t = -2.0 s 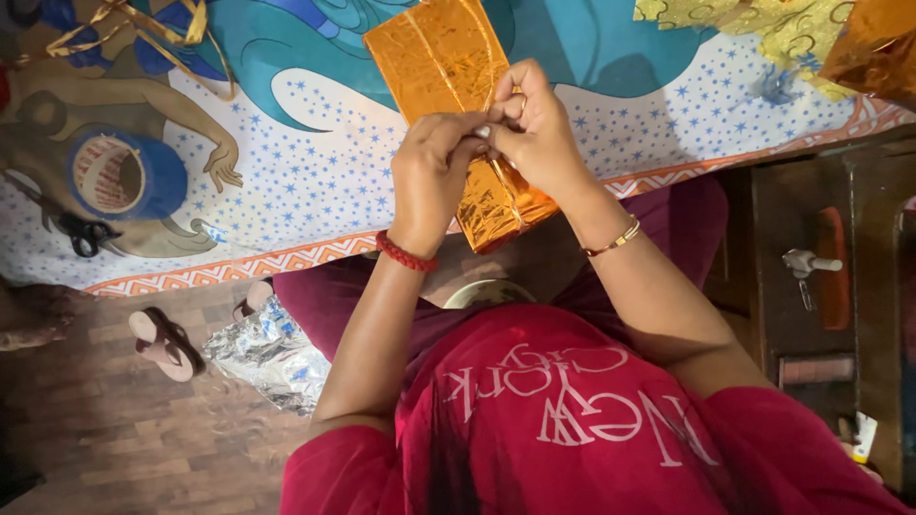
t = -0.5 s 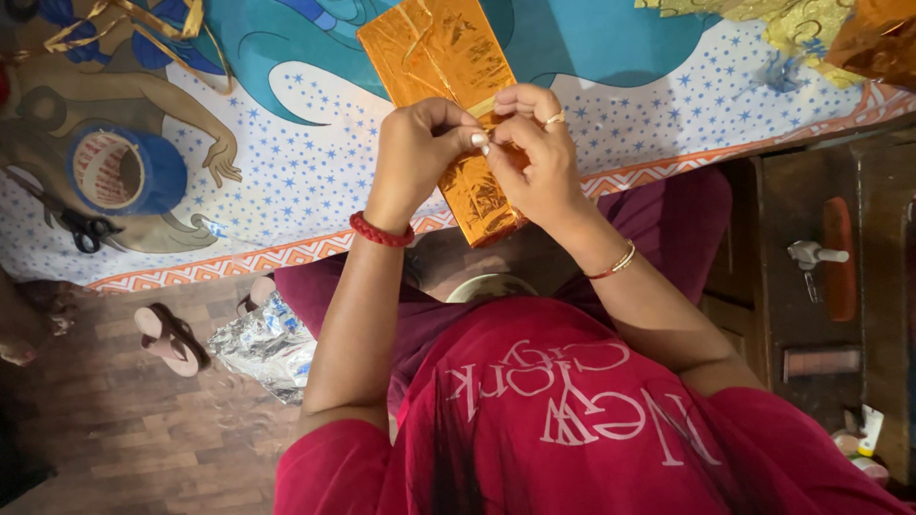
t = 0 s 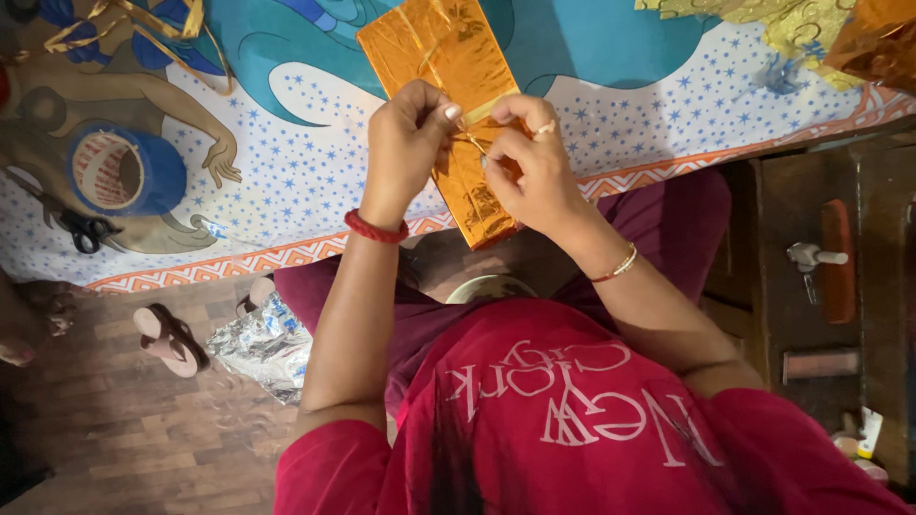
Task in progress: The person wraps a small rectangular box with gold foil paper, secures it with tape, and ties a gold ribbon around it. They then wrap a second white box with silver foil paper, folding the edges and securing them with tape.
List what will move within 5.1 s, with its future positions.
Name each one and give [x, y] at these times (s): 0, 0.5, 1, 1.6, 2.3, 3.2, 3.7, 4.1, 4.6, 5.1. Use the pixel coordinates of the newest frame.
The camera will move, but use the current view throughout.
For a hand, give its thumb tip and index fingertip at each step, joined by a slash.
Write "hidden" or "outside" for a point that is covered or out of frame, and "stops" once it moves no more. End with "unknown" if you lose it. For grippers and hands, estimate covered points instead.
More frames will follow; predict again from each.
gold ribbon tie: [467, 132] [468, 124] [458, 113] stops
black-handled scissors: [69, 219] [69, 219] [69, 219] [69, 219] [69, 219] [69, 219] [69, 219] [69, 219] [69, 219] [35, 210]
left hand: [454, 105]/[448, 115] [459, 101]/[448, 105] [442, 130]/[401, 98] [461, 207]/[440, 181] [489, 217]/[444, 164] [470, 172]/[476, 188] [403, 191]/[388, 184] [426, 196]/[408, 192] [182, 213]/[140, 214] [71, 225]/[68, 225]
right hand: [492, 157]/[503, 157] [500, 165]/[509, 162] [503, 163]/[527, 129] [567, 144]/[580, 151] [577, 160]/[620, 173] [617, 153]/[623, 168] [605, 260]/[603, 259] [592, 206]/[592, 200] [522, 171]/[533, 139] [526, 152]/[536, 141]

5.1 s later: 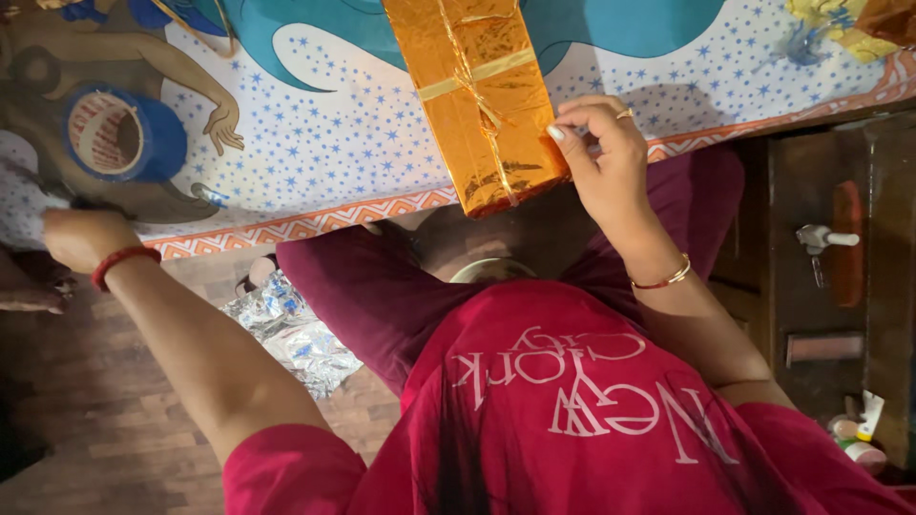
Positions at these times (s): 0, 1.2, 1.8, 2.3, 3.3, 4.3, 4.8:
black-handled scissors: [52, 189] [483, 204] [491, 189] [494, 190] [562, 131] [541, 119] [343, 114]
left hand: [87, 206]/[84, 206] [464, 269]/[471, 250] [469, 238]/[478, 222] [462, 238]/[479, 223] [583, 183]/[581, 166] [554, 184]/[542, 157] [355, 155]/[347, 151]
right hand: [548, 132]/[558, 120] [526, 124]/[530, 118] [532, 135]/[536, 124] [534, 139]/[539, 132] [541, 3]/outside [564, 57]/[570, 60] [561, 206]/[563, 199]

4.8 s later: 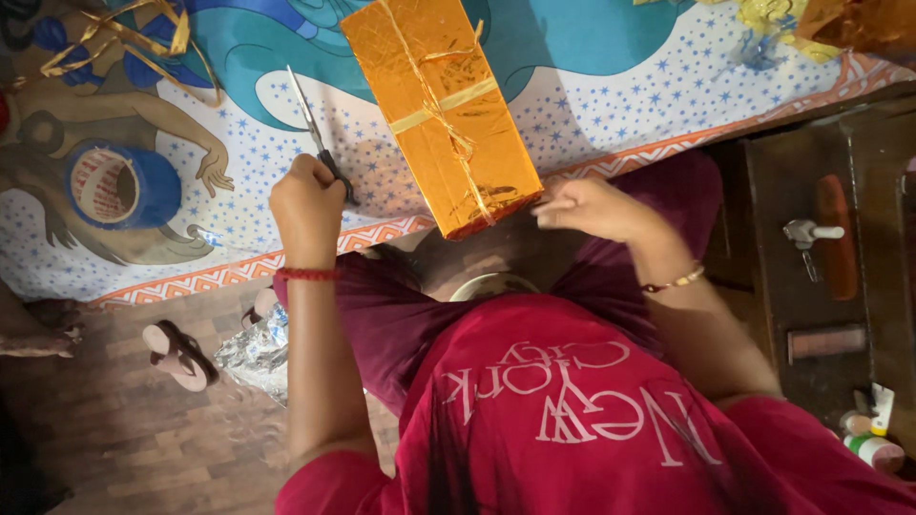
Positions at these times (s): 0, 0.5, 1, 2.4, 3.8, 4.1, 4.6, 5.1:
gold foil-wrapped gift box: [442, 106] [463, 96] outside outside stops
gold ribbon tie: [435, 109] [455, 102] outside outside outside outside outside hidden
black-handled scissors: [319, 143] [334, 116] [321, 146] stops
white and blue Delisoga box: hidden hidden outside outside outside outside outside [366, 29]
left hand: [333, 182]/[324, 179] [378, 149]/[373, 148] [477, 145]/[476, 135] outside outside outside outside [288, 141]/[279, 98]
right hand: [538, 217]/[541, 209] [554, 176]/[527, 163] outside [511, 61]/[500, 77] [493, 40]/[497, 46] [498, 41]/[503, 41] [489, 65]/[494, 65] [485, 67]/[473, 49]

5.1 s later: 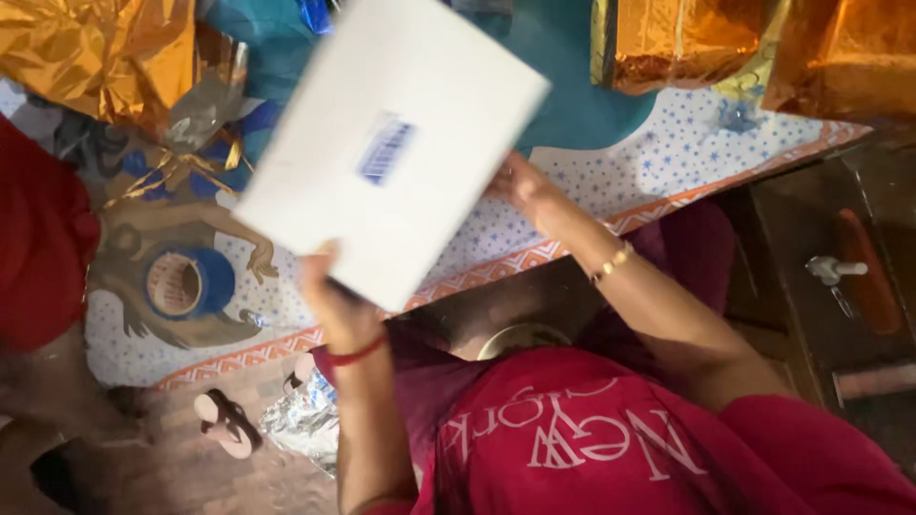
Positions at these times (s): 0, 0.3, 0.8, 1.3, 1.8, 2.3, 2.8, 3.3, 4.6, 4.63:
white and blue Delisoga box: [389, 150] [511, 176] [499, 180] [503, 179] [502, 177] [574, 216] [571, 235] [573, 234] [462, 227] [451, 230]
gold and silver foil sheet: [107, 57] [107, 57] [107, 57] [76, 44] [311, 199] [323, 199] [306, 238] [242, 290] [301, 266] [297, 268]
left hand: [328, 250]/[319, 214] [447, 259]/[429, 234] [207, 140]/[194, 129] [184, 22]/outside [403, 300]/[374, 284] [429, 280]/[380, 263] [236, 331]/[232, 325] [392, 201]/[340, 167] [258, 262]/[201, 273] [260, 265]/[194, 276]
right hand: [495, 162]/[482, 147] [584, 192]/[557, 176] [572, 187]/[547, 175] [577, 187]/[549, 178] [573, 193]/[554, 178] [652, 223]/[615, 199] [650, 229]/[608, 211] [651, 235]/[615, 228] [564, 225]/[526, 216] [552, 228]/[514, 217]

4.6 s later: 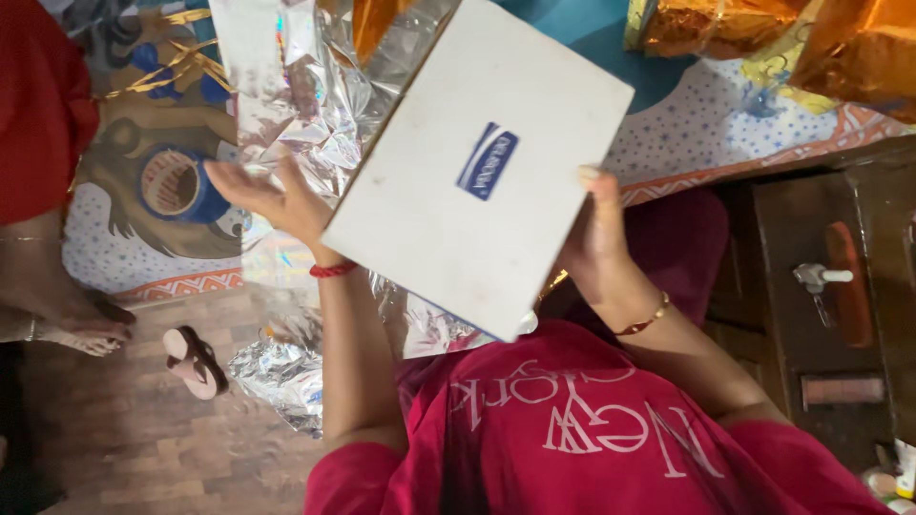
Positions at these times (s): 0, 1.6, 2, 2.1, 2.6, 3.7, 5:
white and blue Delisoga box: [481, 163] [491, 160] [473, 150] [478, 125] [494, 111] [458, 95] [442, 91]
gold and silver foil sheet: [336, 150] hidden [442, 89] [442, 89] [412, 126] [429, 132] [431, 105]
right hand: [595, 177]/[553, 161] [579, 165]/[588, 104] [559, 151]/[553, 120] [563, 136]/[553, 114] [578, 134]/[561, 119] [588, 195]/[625, 169] [604, 141]/[615, 139]

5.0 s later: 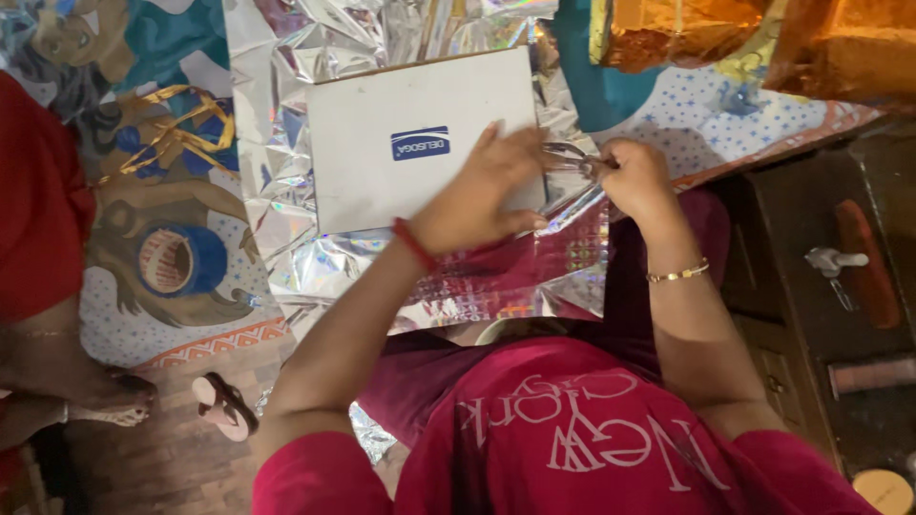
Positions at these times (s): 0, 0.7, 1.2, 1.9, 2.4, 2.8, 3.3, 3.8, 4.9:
gold and silver foil sheet: [415, 157] [414, 144] [408, 143] [416, 159] [416, 159] [425, 184] [429, 193] [420, 184] [413, 93]
left hand: [539, 216]/[558, 157] [245, 90]/[221, 97] [231, 97]/[225, 103] [389, 189]/[350, 129] [523, 355]/[524, 340] [460, 308]/[467, 294] [391, 332]/[402, 317] [280, 265]/[299, 268] [280, 56]/[304, 58]
right hand: [589, 167]/[600, 164] [550, 66]/[558, 64] [568, 30]/[571, 21] [561, 119]/[578, 58] [640, 239]/[652, 217] [606, 266]/[634, 235] [630, 281]/[617, 276] [664, 200]/[651, 207] [444, 131]/[443, 68]

